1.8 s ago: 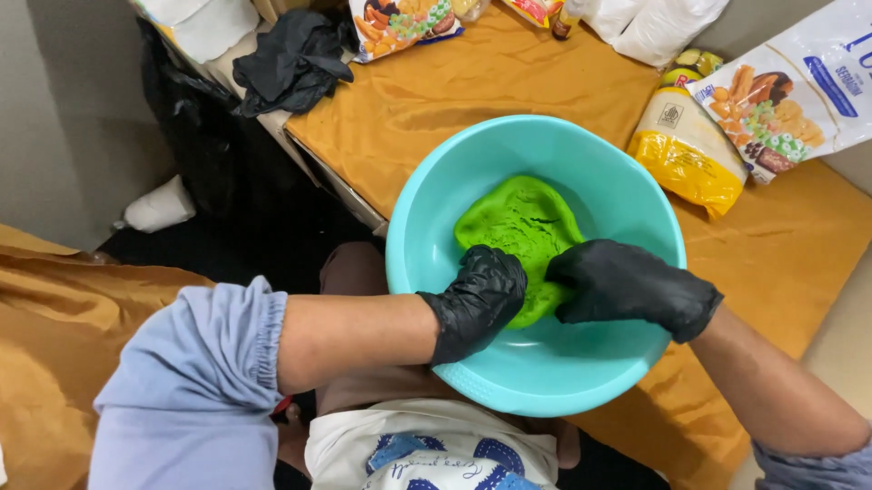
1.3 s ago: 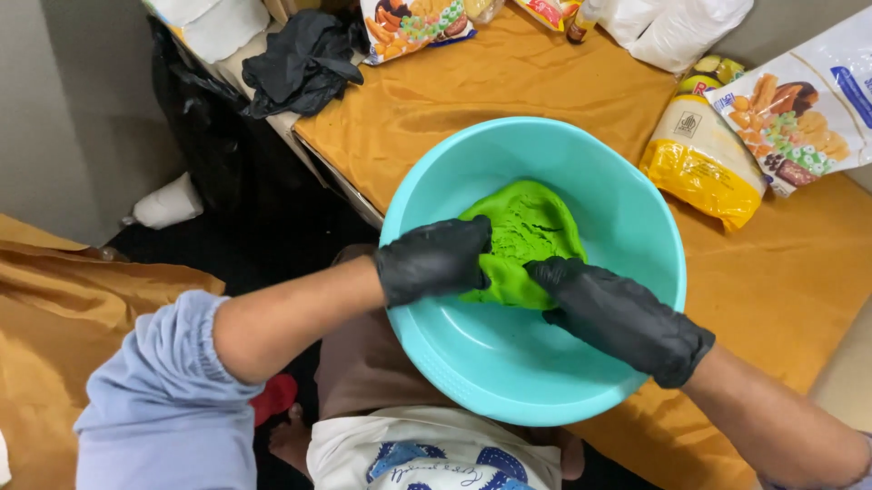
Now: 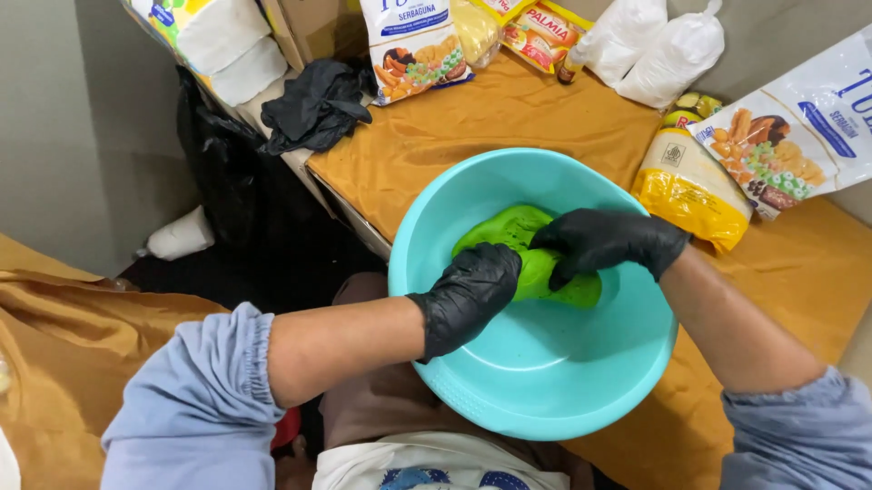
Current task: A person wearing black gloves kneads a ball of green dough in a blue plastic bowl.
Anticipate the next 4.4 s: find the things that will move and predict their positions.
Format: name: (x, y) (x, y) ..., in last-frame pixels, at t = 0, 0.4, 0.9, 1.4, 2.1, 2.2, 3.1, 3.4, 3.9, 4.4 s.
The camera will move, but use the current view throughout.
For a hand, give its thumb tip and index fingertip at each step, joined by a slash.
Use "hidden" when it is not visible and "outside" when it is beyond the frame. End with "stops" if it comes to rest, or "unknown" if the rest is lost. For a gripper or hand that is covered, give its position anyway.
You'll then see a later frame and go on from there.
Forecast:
green dough ball: (526, 255) (512, 255) (533, 268) (503, 263) (516, 243) (521, 244) (531, 274) (517, 268) (520, 261) (541, 291)
left hand: (516, 328)/(522, 295) (486, 283)/(500, 244) (521, 277)/(511, 256) (496, 274)/(488, 259) (506, 268)/(493, 229) (501, 279)/(493, 227) (491, 259)/(506, 232) (502, 301)/(509, 235) (489, 271)/(502, 198) (531, 221)/(543, 184)
right hand: (555, 289)/(533, 257) (530, 312)/(534, 251) (538, 284)/(532, 269) (513, 303)/(521, 243) (520, 296)/(534, 224) (534, 290)/(533, 221) (559, 266)/(536, 231) (559, 291)/(547, 232) (542, 338)/(536, 214) (546, 320)/(531, 234)

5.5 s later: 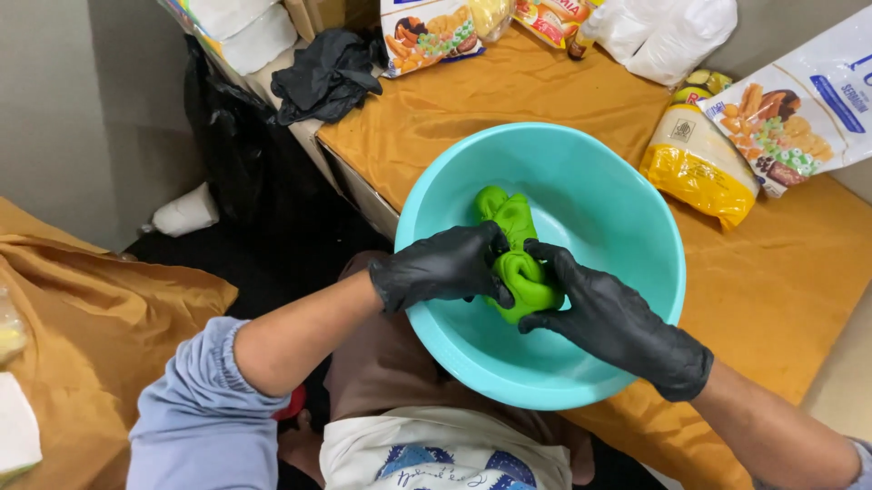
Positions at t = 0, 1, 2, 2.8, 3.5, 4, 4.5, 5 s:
green dough ball: (518, 261) (506, 244) (516, 220) (516, 237) (538, 254) (509, 247) (533, 256) (527, 259)
left hand: (516, 305)/(504, 258) (493, 233)/(491, 183) (512, 232)/(494, 173) (514, 247)/(492, 218) (537, 227)/(499, 230) (519, 191)/(504, 206) (508, 185)/(512, 176) (523, 154)/(514, 164)
right hand: (524, 319)/(533, 246) (506, 303)/(509, 233) (510, 256)/(511, 201) (508, 300)/(519, 180) (543, 287)/(523, 237) (514, 312)/(505, 186) (520, 291)/(513, 253) (486, 286)/(503, 222)

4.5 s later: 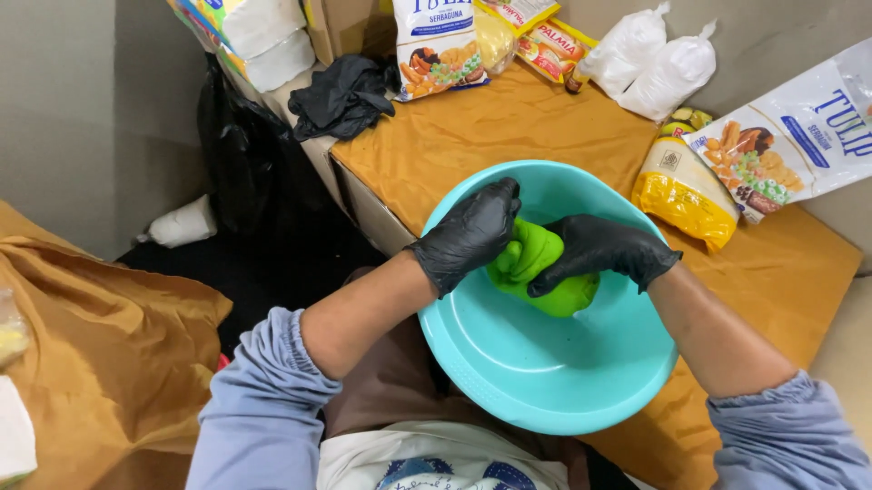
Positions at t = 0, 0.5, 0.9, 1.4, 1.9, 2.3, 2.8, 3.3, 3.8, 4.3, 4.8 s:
green dough ball: (541, 268) (536, 270) (563, 231) (556, 268) (560, 266) (569, 258) (556, 239) (551, 253) (546, 256) (501, 218) (487, 218)
turquoise plastic bowl: (548, 297) (548, 297) (548, 297) (548, 297) (548, 297) (548, 297) (548, 297) (554, 290) (556, 287) (563, 259) (556, 266)
left hand: (517, 201)/(519, 194) (537, 171)/(524, 182) (537, 189)/(537, 197) (549, 301)/(559, 250) (543, 274)/(513, 227) (564, 275)/(543, 236) (529, 222)/(549, 213) (449, 230)/(454, 170) (455, 236)/(458, 177) (452, 231)/(453, 171) (459, 243)/(451, 191)
right hand: (530, 300)/(520, 265) (496, 296)/(512, 236) (557, 269)/(578, 175) (555, 304)/(558, 239) (560, 297)/(570, 231) (596, 238)/(576, 221) (605, 231)/(602, 225) (549, 289)/(548, 240) (549, 303)/(547, 220) (503, 254)/(490, 188) (465, 271)/(471, 173)

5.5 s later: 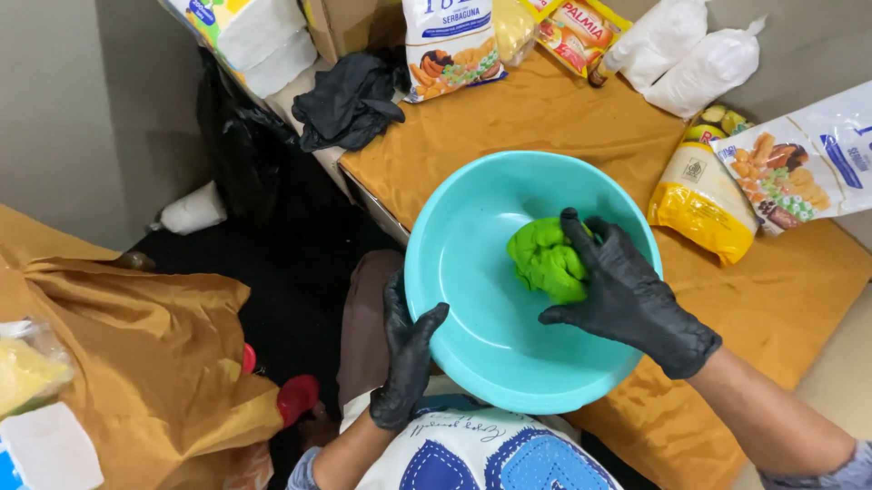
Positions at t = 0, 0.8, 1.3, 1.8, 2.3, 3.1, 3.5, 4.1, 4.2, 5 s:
green dough ball: (552, 259) (540, 246) (506, 276) (553, 280) (514, 278) (509, 264) (561, 300) (538, 290) (550, 290) (530, 275)
turquoise plastic bowl: (533, 282) (544, 296) (548, 299) (546, 299) (546, 296) (548, 295) (542, 299) (543, 295) (543, 299) (549, 301)
left hand: (442, 297)/(408, 263) (446, 287)/(412, 237) (453, 277)/(434, 226) (445, 278)/(428, 230) (442, 275)/(426, 219) (448, 262)/(452, 226) (439, 264)/(446, 230) (433, 267)/(444, 223) (436, 266)/(449, 221) (446, 268)/(432, 216)
right hand: (541, 322)/(565, 214) (532, 299)/(561, 203) (480, 316)/(479, 225) (550, 332)/(559, 229) (497, 295)/(489, 261) (492, 301)/(487, 239) (561, 332)/(572, 225) (514, 304)/(522, 249) (535, 311)/(550, 260) (506, 288)/(509, 233)

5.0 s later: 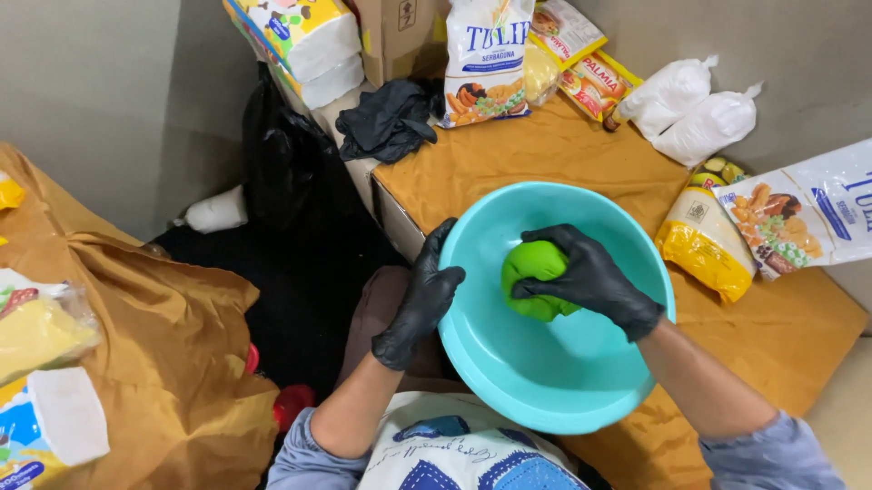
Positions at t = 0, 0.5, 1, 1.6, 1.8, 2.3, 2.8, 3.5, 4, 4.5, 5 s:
green dough ball: (541, 279) (530, 300) (556, 288) (542, 283) (555, 280) (547, 289) (559, 282) (536, 287) (540, 299) (552, 294) (543, 282)
turquoise plastic bowl: (556, 308) (564, 316) (565, 303) (571, 300) (574, 302) (574, 297) (573, 296) (577, 287) (581, 281) (579, 283) (574, 283)
left hand: (459, 271)/(450, 223) (467, 270)/(469, 217) (464, 257)/(484, 206) (552, 335)/(583, 307) (614, 306)/(598, 297) (559, 346)/(599, 304) (592, 314)/(603, 285) (576, 322)/(576, 309) (561, 354)/(581, 323) (600, 328)/(593, 293) (582, 331)/(601, 299)
right hand: (518, 290)/(523, 239) (516, 348)/(517, 259) (579, 330)/(583, 274) (615, 309)/(625, 302) (633, 300)/(640, 299) stops

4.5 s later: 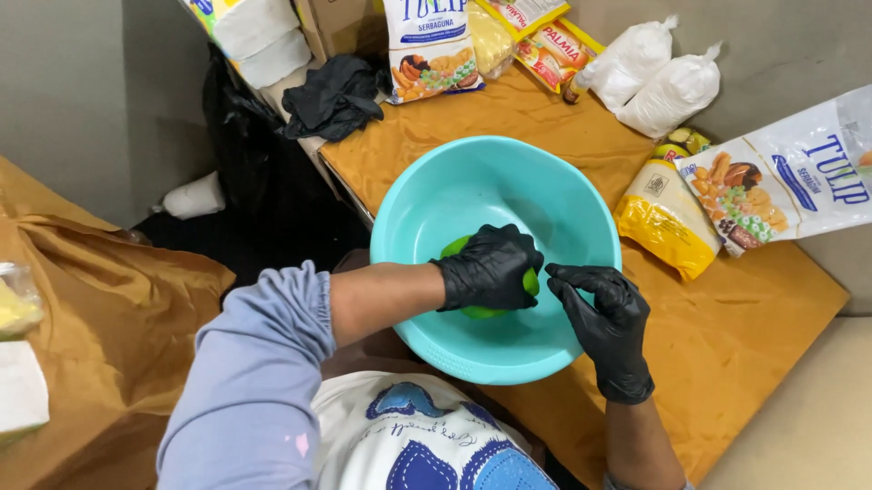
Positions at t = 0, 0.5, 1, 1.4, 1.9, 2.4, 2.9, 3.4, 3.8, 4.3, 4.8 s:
green dough ball: (489, 275) (479, 263) (509, 247) (480, 265) (474, 277) (499, 275) (477, 254) (486, 250) (506, 260) (526, 252) (474, 256)
left hand: (536, 309)/(531, 273) (516, 312)/(538, 280) (529, 255)/(534, 210) (494, 314)/(523, 259) (522, 222)/(534, 201) (511, 313)/(541, 272) (462, 290)/(516, 236) (518, 294)/(527, 248) (486, 291)/(511, 231) (542, 283)/(567, 230) (479, 314)/(530, 256)

